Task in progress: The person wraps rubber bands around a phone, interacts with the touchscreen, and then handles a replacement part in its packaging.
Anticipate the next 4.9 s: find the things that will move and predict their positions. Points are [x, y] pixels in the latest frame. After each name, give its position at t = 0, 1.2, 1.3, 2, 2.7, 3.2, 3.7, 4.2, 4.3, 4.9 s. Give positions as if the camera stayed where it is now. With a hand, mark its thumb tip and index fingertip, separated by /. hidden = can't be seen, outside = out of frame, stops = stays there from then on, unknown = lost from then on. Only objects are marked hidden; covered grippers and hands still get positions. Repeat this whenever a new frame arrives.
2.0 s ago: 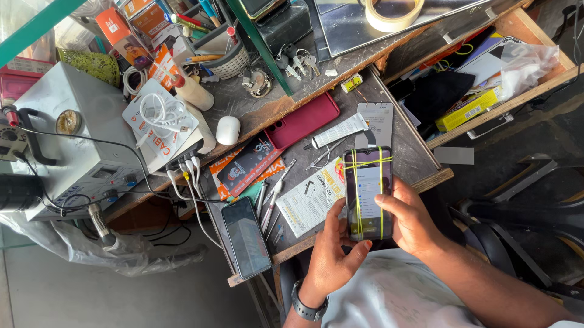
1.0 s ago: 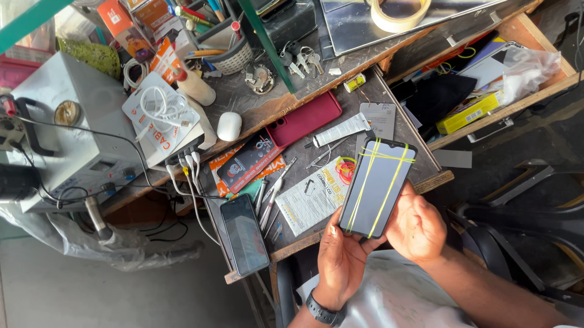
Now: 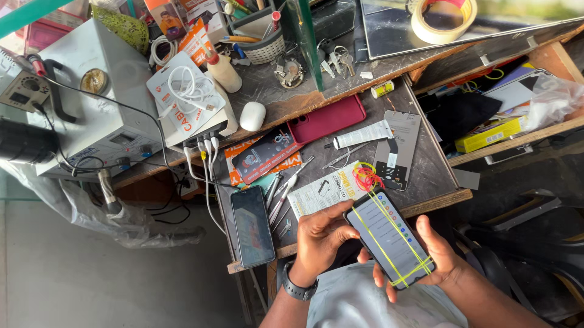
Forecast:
smartphone wrapped in yellow rubber bands: [390, 240] [388, 246] [390, 246] [434, 226] [433, 217] [408, 216] [384, 231] [442, 208] [410, 239] [391, 234]
yellow rubber band: hidden hidden hidden hidden [367, 179] [374, 211] [328, 207] [349, 218] [355, 236] [367, 233]
left hand: [357, 230]/[353, 203] [357, 244]/[341, 218] [359, 244]/[346, 215] [364, 178]/[368, 172] [365, 183]/[363, 178] [371, 212]/[370, 214] [322, 213]/[338, 190] [295, 228]/[329, 210] [329, 202]/[345, 186] [377, 265]/[372, 263]
right hand: [428, 214]/[365, 233] [433, 223]/[362, 242] [435, 223]/[364, 240] [489, 226]/[408, 217] [485, 221]/[407, 204] [458, 229]/[386, 219] [413, 261]/[375, 242] [454, 203]/[405, 199] [455, 302]/[392, 227] [399, 260]/[359, 247]

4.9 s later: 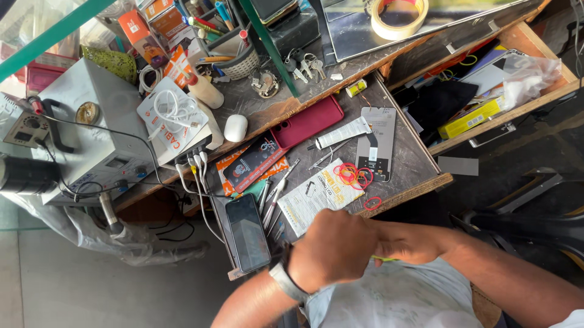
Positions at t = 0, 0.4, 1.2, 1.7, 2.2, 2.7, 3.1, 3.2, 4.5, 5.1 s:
smartphone wrapped in yellow rubber bands: [369, 226] [358, 224] [368, 205] [370, 203] [372, 200] [383, 200] [429, 191] [446, 189] [425, 227] [380, 236]
yellow rubber band: [346, 227] [355, 224] [367, 204] [371, 203] [372, 203] [382, 203] [428, 192] [445, 192] [423, 237] [382, 239]
red rubber band: hidden hidden hidden hidden hidden hidden hidden hidden [369, 225] [351, 232]
left hand: [360, 258]/[355, 256] [317, 194]/[317, 177] [358, 254]/[332, 207] [362, 246]/[344, 210] [362, 248]/[345, 204] [371, 250]/[352, 208] [343, 202]/[342, 194] [347, 204]/[346, 198] [357, 225]/[360, 224] [323, 235]/[311, 202]
right hand: [377, 250]/[346, 243] [378, 204]/[342, 224] [397, 192]/[356, 197] [402, 193]/[358, 199] [407, 204]/[361, 203] [419, 202]/[369, 195] [465, 193]/[410, 172] [502, 190]/[427, 169] [483, 251]/[394, 230] [395, 213]/[357, 239]

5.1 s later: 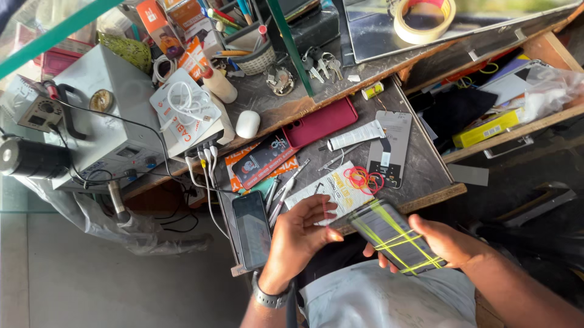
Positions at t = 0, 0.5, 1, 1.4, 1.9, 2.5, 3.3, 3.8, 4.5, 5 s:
smartphone wrapped in yellow rubber bands: [397, 237] [421, 235] [373, 251] [390, 255] [383, 244] [386, 251] [386, 256] [386, 257] [381, 262] [379, 248]
yellow rubber band: [398, 241] [423, 241] [405, 250] [391, 258] [383, 245] [389, 254] [388, 258] [388, 260] [383, 265] [377, 250]
red rubber band: [368, 231] [350, 237] [369, 250] [376, 239] [378, 222] [382, 229] [376, 232] [376, 235] [369, 242] [359, 230]
left hand: [340, 231]/[329, 196] [301, 259]/[303, 267] [377, 283]/[381, 238] [354, 247]/[359, 220] [354, 226]/[349, 203] [359, 235]/[357, 208] [349, 230]/[352, 215] [352, 238]/[350, 221] [343, 247]/[340, 227] [325, 229]/[345, 204]
right hand: [416, 215]/[371, 238] [461, 215]/[390, 234] [393, 259]/[374, 251] [414, 233]/[364, 252] [411, 211]/[357, 235] [408, 213]/[361, 247] [401, 217]/[358, 241] [405, 219]/[358, 250] [401, 224]/[352, 255] [399, 213]/[352, 245]

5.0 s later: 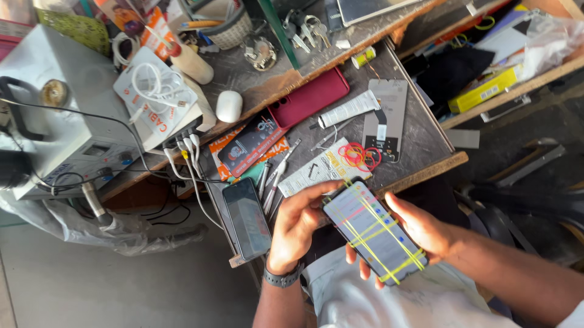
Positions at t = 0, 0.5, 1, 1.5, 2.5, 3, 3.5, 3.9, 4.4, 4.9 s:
smartphone wrapped in yellow rubber bands: [375, 231] [351, 191] [350, 164] [338, 159] [326, 158] [329, 157] [328, 163] [334, 161] stops
yellow rubber band: [373, 233] [342, 194] [351, 166] [338, 162] [324, 164] [329, 163] [329, 168] [334, 166] stops
red rubber band: [352, 215] [317, 198] [353, 191] [340, 186] [331, 185] [326, 185] [332, 191] [336, 189] stops
left hand: [316, 221]/[334, 189] [288, 198]/[307, 181] [319, 189]/[344, 171] [315, 182]/[329, 156] [301, 179]/[322, 156] [306, 181]/[324, 157] [296, 188]/[300, 147] [300, 187]/[307, 144] [313, 189]/[310, 147] [319, 190]/[310, 149]
right hand: [392, 191]/[346, 230] [421, 128]/[351, 171] [360, 115]/[345, 116] [339, 152]/[335, 112] [344, 180]/[332, 156] [333, 182]/[341, 121] [358, 157]/[341, 151] [360, 157]/[348, 154] [364, 156]/[353, 150] [362, 154]/[353, 148]

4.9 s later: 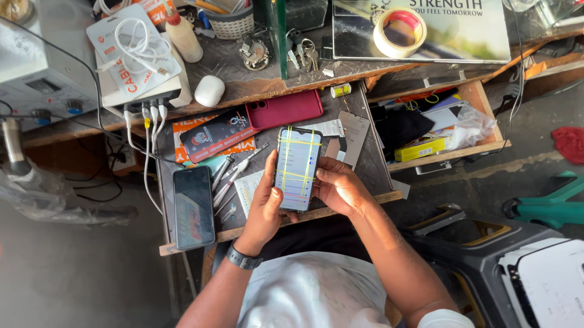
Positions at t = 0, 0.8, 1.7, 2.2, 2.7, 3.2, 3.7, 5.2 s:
left hand: [277, 190]/[274, 153] [282, 190]/[292, 162] [261, 183]/[283, 161] [262, 184]/[282, 162] [262, 186]/[285, 163] [267, 187]/[287, 164] stops
right hand: [320, 170]/[313, 162] [321, 144]/[309, 149] [307, 183]/[309, 146] [298, 195]/[310, 146] [306, 184]/[313, 147] [287, 182]/[294, 148] [295, 185]/[306, 153] [291, 176]/[306, 140]

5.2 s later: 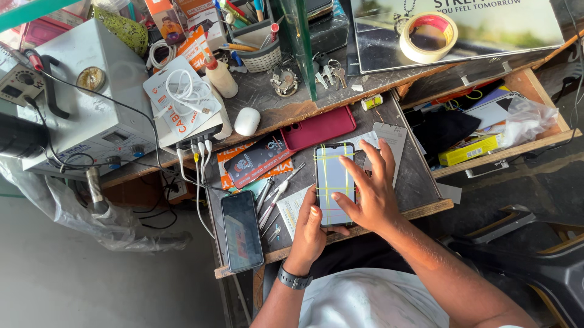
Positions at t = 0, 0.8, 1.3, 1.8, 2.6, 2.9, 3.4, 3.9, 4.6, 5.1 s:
right hand: [332, 194]/[344, 158] [343, 200]/[349, 175] [331, 238]/[327, 215] [328, 237]/[327, 209] [334, 232]/[334, 209] [336, 229]/[337, 208] [342, 223]/[342, 206] [347, 222]/[348, 207] [348, 222]/[350, 206] [348, 225]/[347, 210]

